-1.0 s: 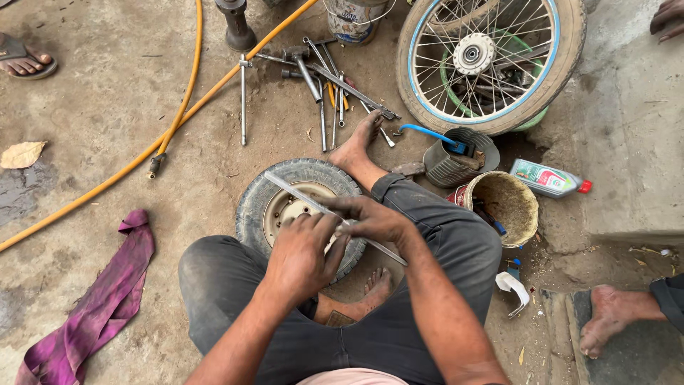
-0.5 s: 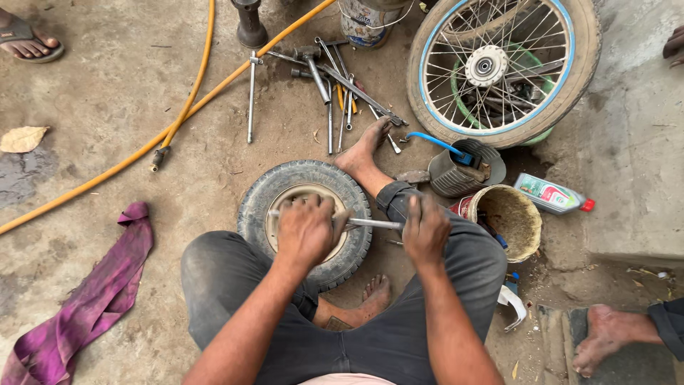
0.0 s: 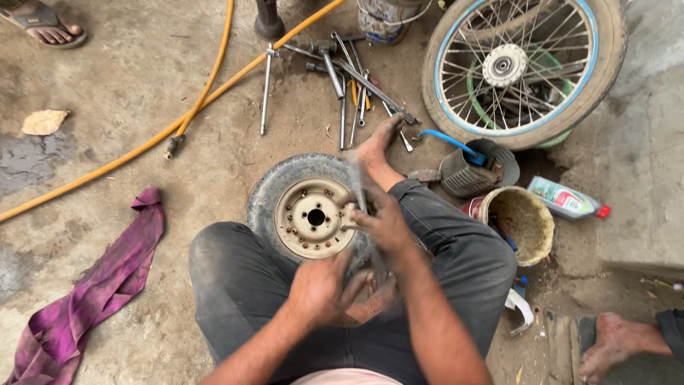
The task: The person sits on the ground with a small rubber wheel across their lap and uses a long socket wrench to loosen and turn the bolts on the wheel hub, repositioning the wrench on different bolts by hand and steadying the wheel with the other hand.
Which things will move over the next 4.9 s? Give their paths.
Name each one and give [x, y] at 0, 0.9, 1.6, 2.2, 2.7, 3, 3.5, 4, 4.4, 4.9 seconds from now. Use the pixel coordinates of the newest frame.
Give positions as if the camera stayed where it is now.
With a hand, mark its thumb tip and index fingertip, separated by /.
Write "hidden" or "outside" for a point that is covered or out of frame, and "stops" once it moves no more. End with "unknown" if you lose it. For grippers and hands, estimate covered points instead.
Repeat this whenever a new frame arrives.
long metal T-handle socket wrench: [361, 219] [354, 220] [341, 215] [369, 224] [355, 228] [388, 228] [366, 223] [382, 233] [362, 214] [357, 207]
left hand: [366, 273]/[352, 237] [350, 269]/[334, 251] [324, 173]/[309, 174] [365, 302]/[347, 288] [368, 181]/[349, 179] [385, 257]/[374, 216] [381, 214]/[372, 214] [389, 232]/[386, 231] [376, 219]/[378, 218] [375, 224]/[379, 210]
right hand: [357, 218]/[366, 173] [359, 165]/[377, 136] [376, 232]/[378, 226] [359, 231]/[373, 189] [372, 255]/[380, 246] [399, 149]/[413, 147] [261, 300]/[267, 278] [402, 190]/[417, 192] [325, 315]/[330, 295] [321, 254]/[337, 217]

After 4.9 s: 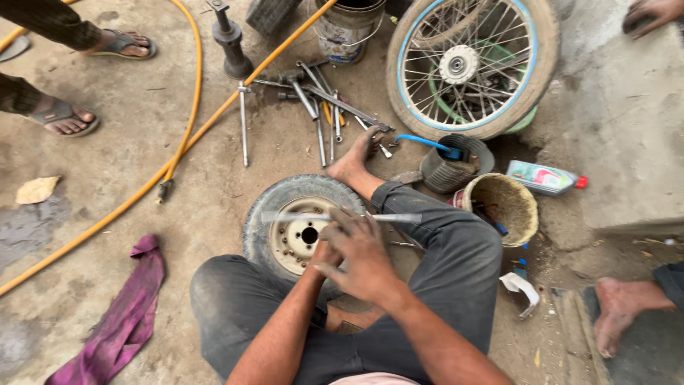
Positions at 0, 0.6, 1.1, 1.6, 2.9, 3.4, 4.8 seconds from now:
long metal T-handle socket wrench: [340, 218] [370, 247] [364, 238] [342, 233] [368, 279] [399, 253] [559, 352]
left hand: [362, 231]/[363, 218] [367, 264]/[369, 238] [359, 246]/[360, 235] [353, 230]/[351, 227] [318, 243]/[320, 238] [329, 253]/[337, 236] [331, 242]/[337, 232]
right hand: [310, 267]/[319, 229] [351, 245]/[360, 218] [345, 253]/[355, 230] [390, 240]/[399, 235] [363, 273]/[358, 265] [411, 266]/[416, 265] [589, 348]/[561, 338]

